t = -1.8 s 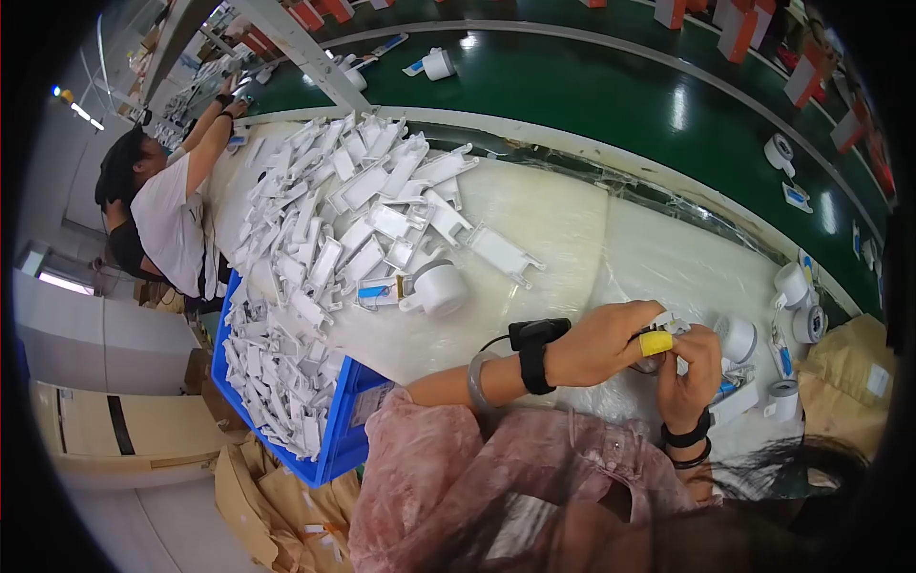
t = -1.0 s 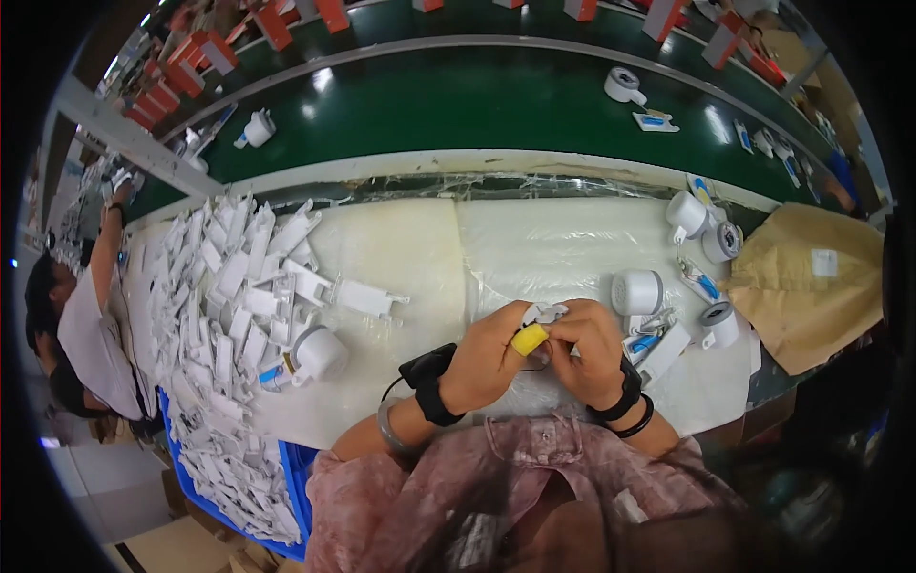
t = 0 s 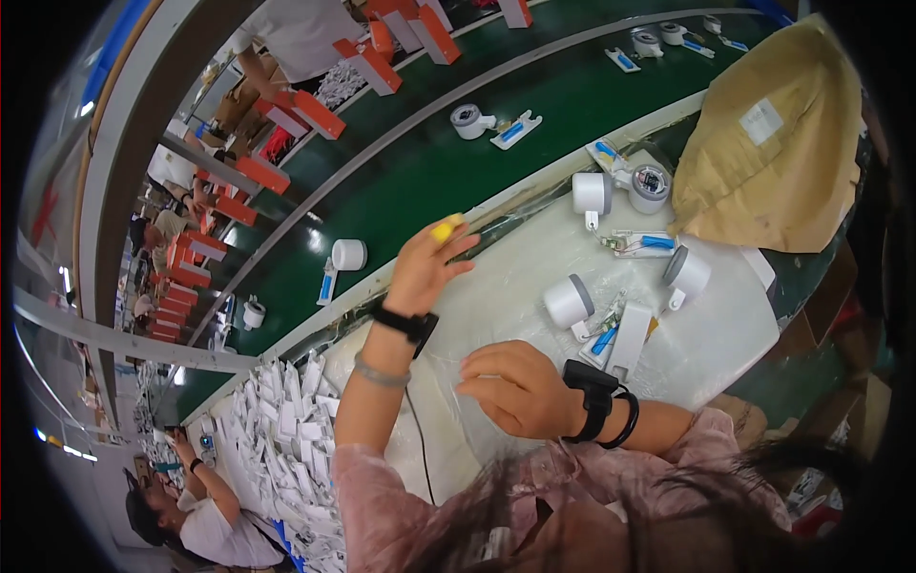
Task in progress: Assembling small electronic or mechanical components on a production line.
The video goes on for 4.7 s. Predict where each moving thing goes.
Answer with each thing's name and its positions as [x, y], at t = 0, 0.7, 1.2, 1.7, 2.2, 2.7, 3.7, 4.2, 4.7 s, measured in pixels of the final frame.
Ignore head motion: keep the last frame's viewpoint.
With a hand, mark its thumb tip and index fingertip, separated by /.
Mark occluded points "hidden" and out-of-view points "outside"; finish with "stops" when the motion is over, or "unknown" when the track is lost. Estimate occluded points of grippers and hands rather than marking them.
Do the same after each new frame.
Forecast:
white handheld fan assembly with blue battery: [487, 125] [487, 125] [473, 136] [467, 226] [456, 374] [475, 434] [470, 423] [460, 423] [421, 417]
left hand: [436, 222]/[453, 214] [470, 125]/[482, 129] [506, 160]/[495, 154] [458, 223]/[464, 235] [457, 363]/[464, 348] [500, 409]/[481, 390] [483, 382]/[480, 349] [506, 398]/[477, 345] [475, 413]/[449, 368]
right hand: [482, 392]/[465, 390] [493, 383]/[478, 380] [492, 381]/[478, 380] [495, 354]/[484, 323] [483, 366]/[471, 337] [487, 400]/[480, 394] [487, 378]/[472, 379] [493, 375]/[471, 366] [493, 389]/[481, 383]

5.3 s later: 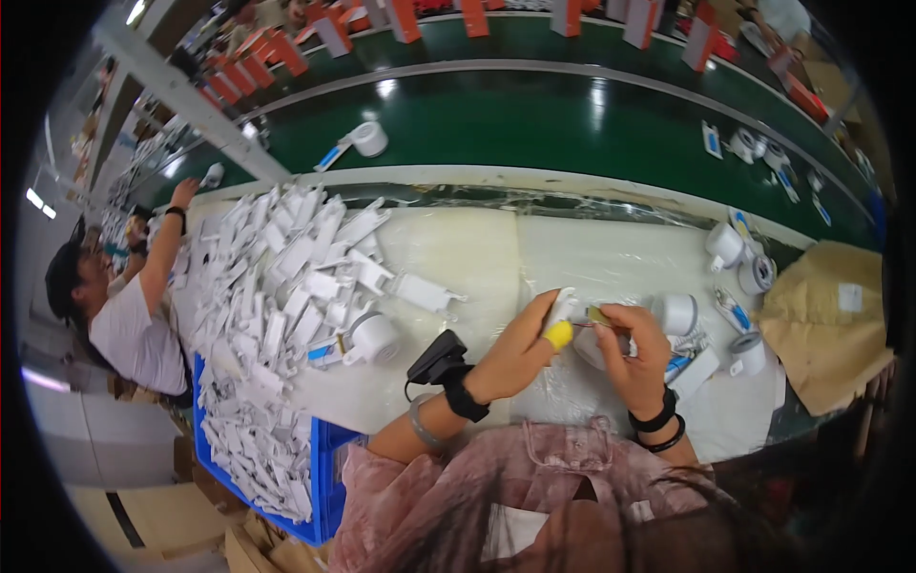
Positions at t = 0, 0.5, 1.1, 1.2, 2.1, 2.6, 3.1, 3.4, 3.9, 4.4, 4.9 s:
white handheld fan assembly with blue battery: [580, 327] [575, 322] [576, 324] [578, 324] [575, 324] [575, 323] [577, 324] [579, 322] [557, 280] [493, 137] [493, 137]
left hand: [561, 332]/[565, 299] [555, 327]/[577, 310] [543, 355]/[574, 315] [559, 347]/[576, 312] [551, 347]/[573, 311] [568, 350]/[572, 317] [567, 346]/[569, 319] [560, 333]/[569, 320] [515, 238]/[531, 258] [540, 200]/[521, 143] [627, 360]/[632, 376]
right hand: [601, 329]/[609, 312] [592, 334]/[593, 323] [587, 348]/[589, 338] [588, 348]/[590, 338] [585, 344]/[589, 337] [587, 342]/[591, 335] [587, 343]/[587, 336] [583, 343]/[586, 333] [583, 332]/[591, 314] [552, 364]/[552, 358] [516, 453]/[520, 444]

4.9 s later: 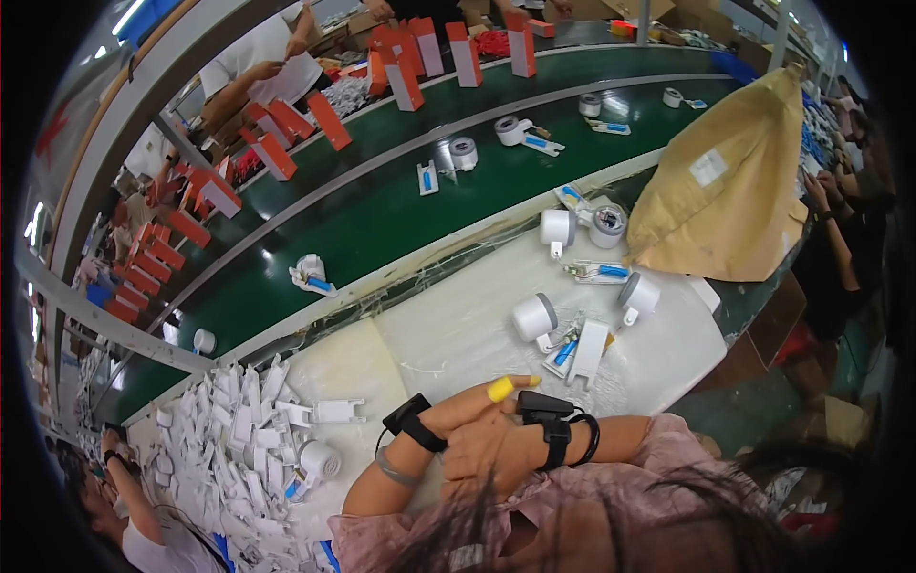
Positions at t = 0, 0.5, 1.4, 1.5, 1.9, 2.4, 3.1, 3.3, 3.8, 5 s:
white handheld fan assembly with blue battery: [449, 162] [449, 162] [449, 162] [449, 162] [449, 162] [449, 162] [393, 186] [394, 190] [389, 185] [450, 381]
left hand: [513, 379]/[539, 386] [534, 416]/[553, 390] [398, 344]/[418, 334] [397, 354]/[429, 354] [439, 378]/[473, 389] [333, 250]/[331, 241] [389, 203]/[370, 211] [391, 209]/[370, 212] [383, 197]/[376, 193] [443, 388]/[445, 364]
right hand: [461, 497]/[456, 489] [454, 502]/[453, 509] [439, 414]/[411, 414] [452, 390]/[406, 417] [449, 421]/[422, 410] [455, 407]/[446, 410] [466, 415]/[466, 411] [467, 417]/[468, 413] [466, 422]/[467, 417] [486, 405]/[473, 407]

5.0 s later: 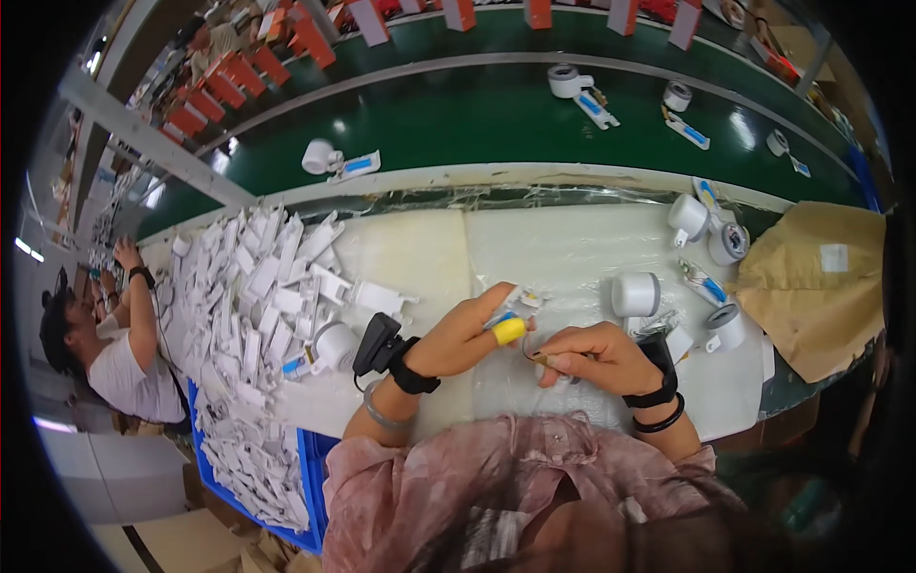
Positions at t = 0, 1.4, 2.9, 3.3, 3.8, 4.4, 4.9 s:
white handheld fan assembly with blue battery: [527, 322] [536, 320] [543, 323] [541, 324] [543, 323] [543, 333] [415, 161]
left hand: [517, 327]/[529, 301] [520, 344]/[540, 311] [541, 341]/[552, 313] [541, 341]/[548, 318] [546, 347]/[552, 314] [536, 342]/[546, 331] [382, 147]/[382, 135]
right hand: [557, 367]/[540, 361] [559, 346]/[563, 339] [562, 342]/[563, 336] [558, 343]/[562, 337] [558, 344]/[558, 335] [557, 346]/[556, 341] [538, 348]/[537, 335]

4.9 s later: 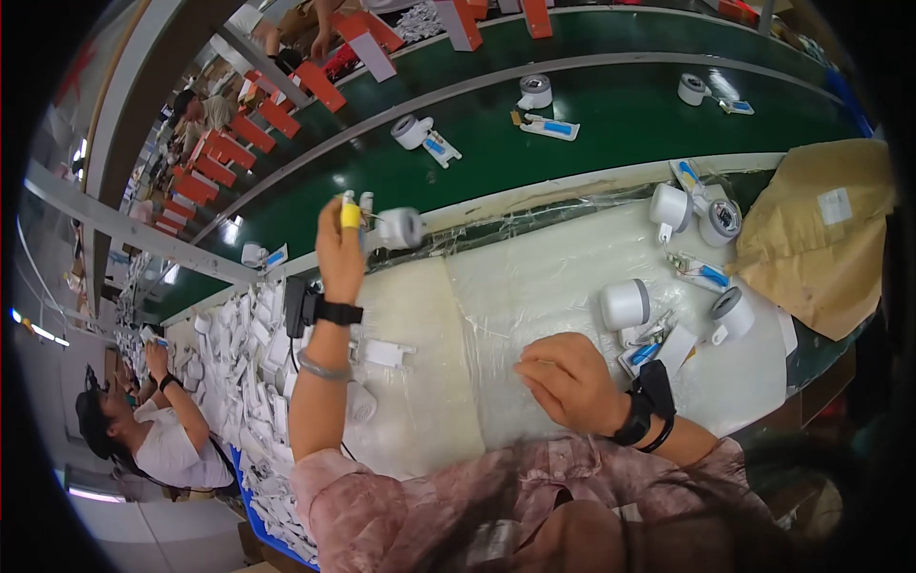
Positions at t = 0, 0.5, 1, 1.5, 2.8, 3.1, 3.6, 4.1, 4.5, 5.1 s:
white handheld fan assembly with blue battery: [381, 225] [244, 224] stops
white handheld fan assembly with blue battery: [422, 136] [414, 142] [442, 166] [520, 366] [532, 357] [522, 355] [528, 356] stops
left hand: [355, 212]/[354, 200] [436, 160]/[421, 151] [412, 152]/[431, 157] [522, 403]/[540, 361] [524, 348]/[536, 328] [512, 356]/[521, 319] [529, 373]/[535, 331] [534, 374]/[538, 333] [534, 377]/[538, 333] [541, 368]/[543, 337]
right hand: [531, 378]/[524, 368] [536, 376]/[530, 363] [543, 370]/[536, 357] [549, 357]/[540, 341] [557, 355]/[554, 338] [552, 358]/[548, 346] [552, 361]/[550, 356] stops

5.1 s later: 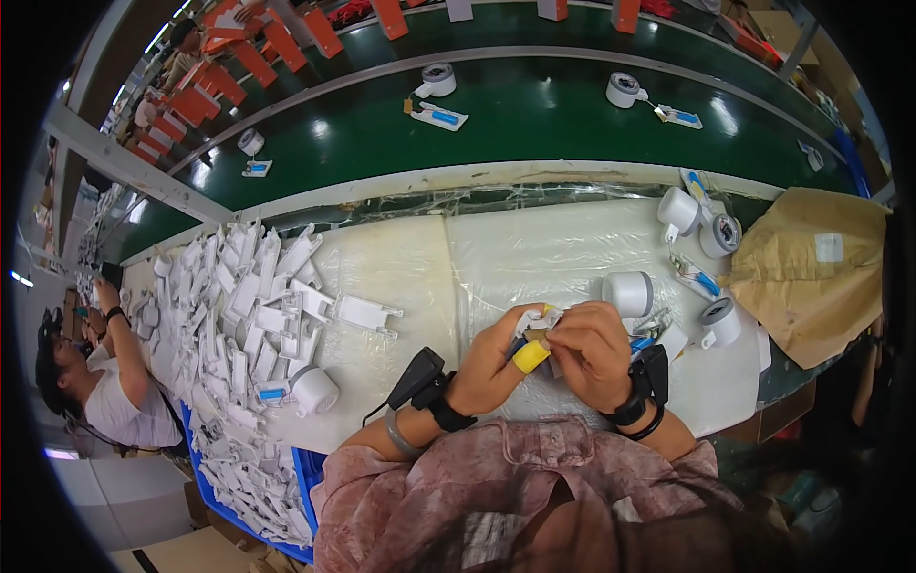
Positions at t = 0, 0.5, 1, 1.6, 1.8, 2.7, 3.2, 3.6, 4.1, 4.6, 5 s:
white handheld fan assembly with blue battery: [538, 334] [538, 333] [537, 333] [542, 325] [527, 303] [462, 65] stops
white handheld fan assembly with blue battery: [437, 93] [437, 93] [437, 93] [437, 93] [437, 93] [374, 107] [369, 112] [406, 135] [553, 365] [533, 350] [515, 348]
left hand: [540, 347]/[543, 315] [542, 346]/[546, 305] [543, 348]/[549, 307] [532, 339]/[541, 311] [498, 296]/[511, 275] [363, 120]/[347, 130] [359, 123]/[346, 122] [365, 111]/[390, 116] [507, 391]/[546, 324] [506, 334]/[517, 321] [486, 327]/[501, 304]
right hand: [553, 343]/[554, 335] [555, 344]/[555, 337] [555, 345]/[557, 336] [551, 347]/[550, 335] [542, 345]/[540, 324] [532, 353]/[530, 339] [532, 353]/[530, 340] [539, 344]/[538, 325] [530, 355]/[533, 312] [542, 344]/[544, 339] [529, 386]/[533, 375]

